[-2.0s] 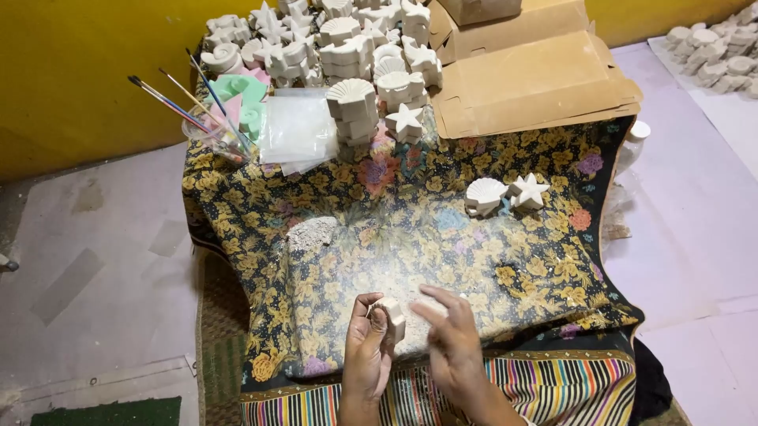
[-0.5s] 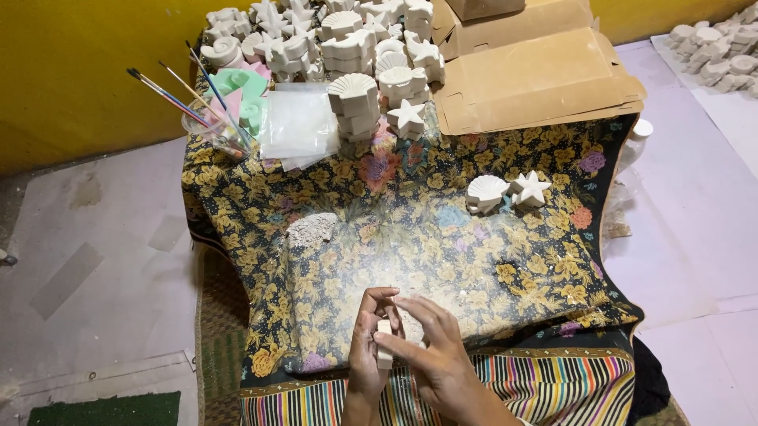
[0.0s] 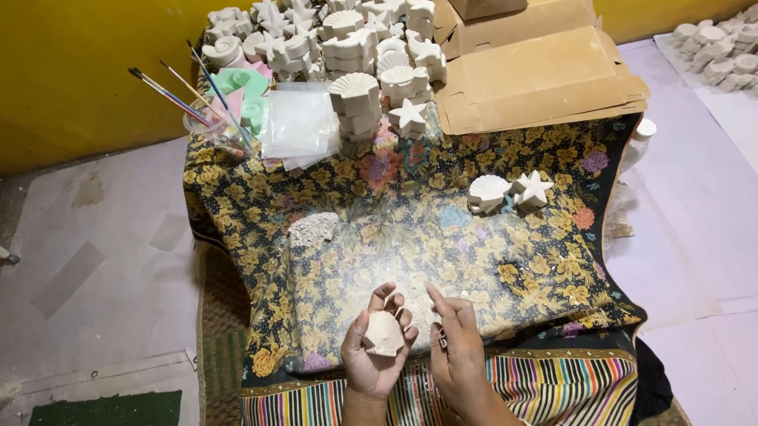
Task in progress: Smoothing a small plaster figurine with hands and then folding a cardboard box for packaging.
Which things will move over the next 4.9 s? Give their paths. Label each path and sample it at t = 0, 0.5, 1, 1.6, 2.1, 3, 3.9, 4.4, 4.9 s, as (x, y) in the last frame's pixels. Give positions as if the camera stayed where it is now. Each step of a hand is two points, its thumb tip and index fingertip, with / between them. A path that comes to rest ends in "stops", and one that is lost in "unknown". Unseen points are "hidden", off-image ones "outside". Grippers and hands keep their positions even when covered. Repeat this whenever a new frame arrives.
white plaster seashell figurine: (383, 334) (383, 334) (383, 336) (374, 325) (372, 324) (365, 330) (370, 337) (392, 327) (417, 296)
small rolled piece of sandpaper: hidden hidden hidden hidden hidden hidden hidden (423, 348) (442, 323)
left hand: (369, 313)/(390, 283) (370, 316)/(389, 274) (369, 319)/(386, 272) (354, 313)/(367, 263) (355, 315)/(364, 262) (347, 326)/(347, 266) (345, 333)/(354, 268) (359, 308)/(375, 274) (379, 292)/(375, 283)
right hand: (432, 328)/(427, 288) (408, 354)/(394, 317) (402, 348)/(394, 303) (381, 393)/(365, 347) (395, 363)/(390, 329) (394, 370)/(385, 329) (401, 342)/(409, 290) (391, 346)/(396, 310) (414, 316)/(423, 290)

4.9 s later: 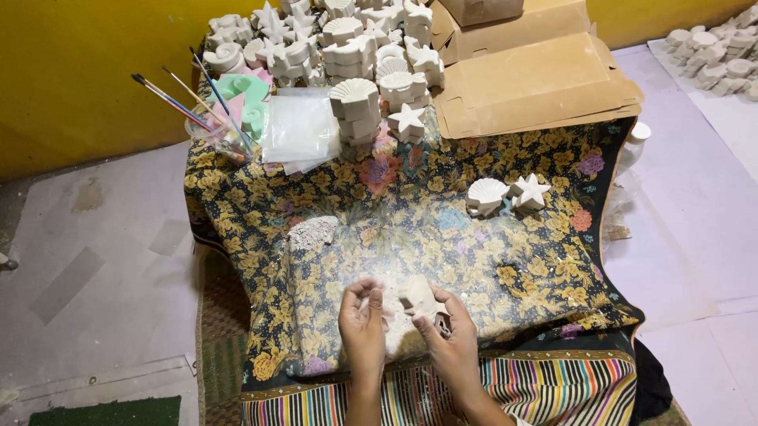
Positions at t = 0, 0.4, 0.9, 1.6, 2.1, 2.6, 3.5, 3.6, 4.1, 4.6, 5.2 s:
white plaster seashell figurine: (417, 297) (421, 296) (388, 314) (390, 329) (390, 326) (389, 330) (384, 326) (384, 325) (387, 326) (391, 329) (396, 322)
small rolled piece of sandpaper: (442, 323) (447, 326) hidden hidden (444, 312) (444, 302) (443, 306) (441, 303) (436, 311) (418, 323) (418, 310)
left hand: (379, 293)/(375, 284) (381, 296)/(389, 300) (354, 304)/(398, 285) (364, 312)/(398, 298) (356, 306)/(391, 290) (362, 318)/(397, 295) (358, 315)/(391, 297) (357, 315)/(391, 298) (360, 317)/(388, 296) (372, 314)/(397, 303) (375, 310)/(400, 299)
right hand: (414, 317)/(423, 291) (421, 312)/(423, 292) (405, 357)/(411, 300) (460, 306)/(441, 274) (433, 321)/(438, 288) (439, 312)/(436, 282) (450, 303)/(436, 289) (437, 315)/(428, 289) (443, 305)/(422, 295) (413, 326)/(408, 311) (416, 316)/(416, 304)

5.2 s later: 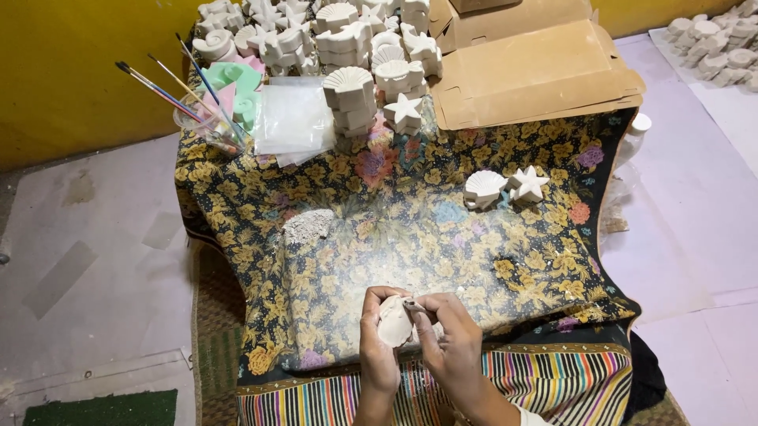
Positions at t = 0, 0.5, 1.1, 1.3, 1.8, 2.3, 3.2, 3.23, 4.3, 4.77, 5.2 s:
small rolled piece of sandpaper: (417, 309) (397, 334) (398, 336) (414, 308) (408, 313) (406, 320) (409, 325) (411, 322) (417, 308) (410, 315) (410, 312)
right hand: (415, 315)/(415, 302) (398, 343)/(395, 329) (400, 344)/(397, 329) (415, 313)/(412, 303) (406, 318)/(403, 307) (405, 325)/(401, 317) (411, 337)/(409, 318) (414, 329)/(413, 313) (417, 312)/(413, 304) (412, 318)/(408, 305) (412, 318)/(407, 304)

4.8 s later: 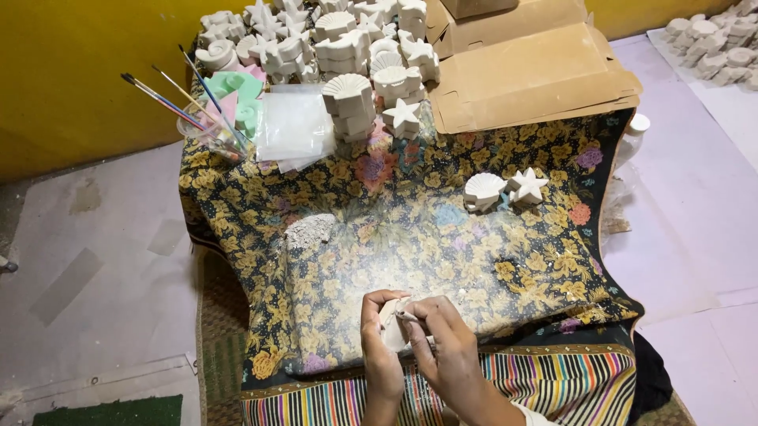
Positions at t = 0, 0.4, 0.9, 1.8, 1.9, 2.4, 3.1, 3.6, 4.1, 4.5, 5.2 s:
small rolled piece of sandpaper: (407, 316) (407, 312) (406, 314) (405, 318) (404, 323) (406, 324) (406, 315) (402, 329) (397, 343) (405, 330) (408, 324)
right hand: (409, 319)/(405, 306) (410, 319)/(404, 305) (406, 320)/(401, 308) (404, 323)/(400, 310) (406, 329)/(399, 317) (407, 332)/(403, 320) (406, 322)/(402, 310) (401, 331)/(395, 324) (395, 349)/(392, 338) (407, 335)/(402, 323) (404, 331)/(400, 318)

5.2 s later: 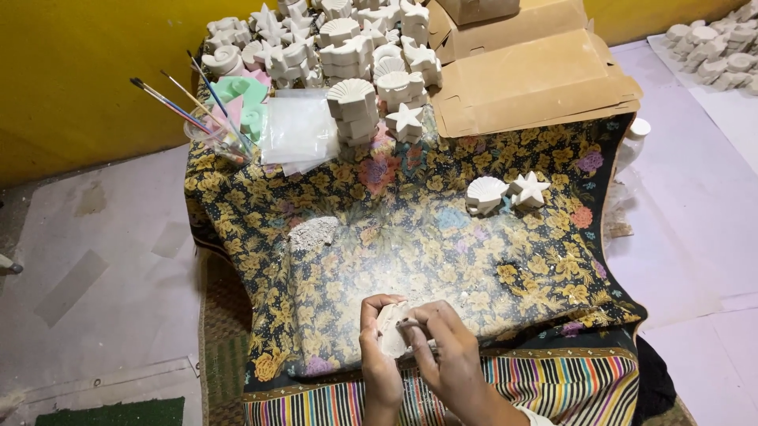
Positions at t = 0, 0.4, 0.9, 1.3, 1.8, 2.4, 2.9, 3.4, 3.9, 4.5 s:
white plaster seashell figurine: (393, 328) (396, 329) (395, 320) (381, 284) (380, 289) (375, 299) (376, 307) (384, 316) (391, 319) (408, 326)
left hand: (372, 322)/(397, 298) (379, 322)/(403, 302) (374, 315)/(400, 297) (363, 289)/(369, 266) (361, 296)/(368, 272) (358, 305)/(362, 278) (354, 307)/(366, 282) (359, 309)/(380, 288) (366, 317)/(384, 288) (424, 347)/(375, 297)
right hand: (406, 330)/(403, 317) (411, 323)/(408, 307) (408, 341)/(401, 326) (436, 309)/(430, 272) (396, 345)/(373, 302) (409, 344)/(383, 312) (421, 329)/(407, 281) (440, 308)/(443, 260) (465, 308)/(465, 305) (434, 324)/(420, 308)

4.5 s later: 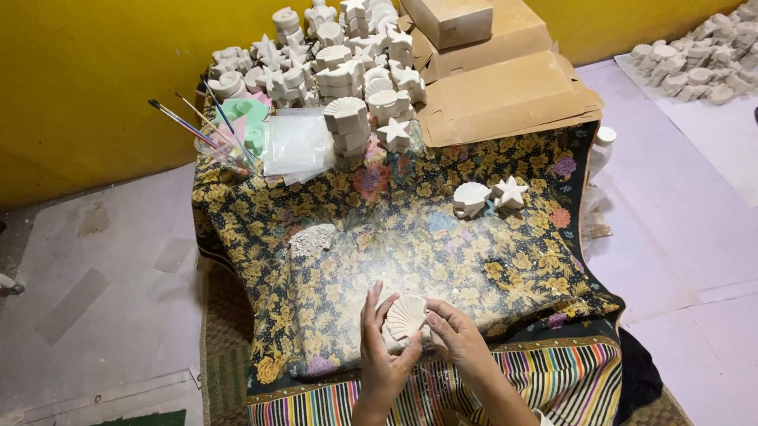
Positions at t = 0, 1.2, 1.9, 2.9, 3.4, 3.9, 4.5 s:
white plaster seashell figurine: (405, 317) (394, 316) (439, 206) (391, 123) stops
small rolled piece of sandpaper: hidden hidden hidden hidden (479, 197) (441, 308) (491, 275)
left hand: (421, 337)/(374, 290) (393, 317)/(397, 312) (314, 302)/(335, 313) (323, 292)/(309, 288) (309, 305)/(330, 311) (451, 316)/(434, 299) (388, 304)/(400, 321)
right hand: (430, 316)/(416, 303) (395, 349)/(399, 295) (435, 220)/(437, 189) (389, 138)/(392, 102) (478, 207)/(472, 172) (451, 307)/(453, 299) (499, 279)/(508, 280)

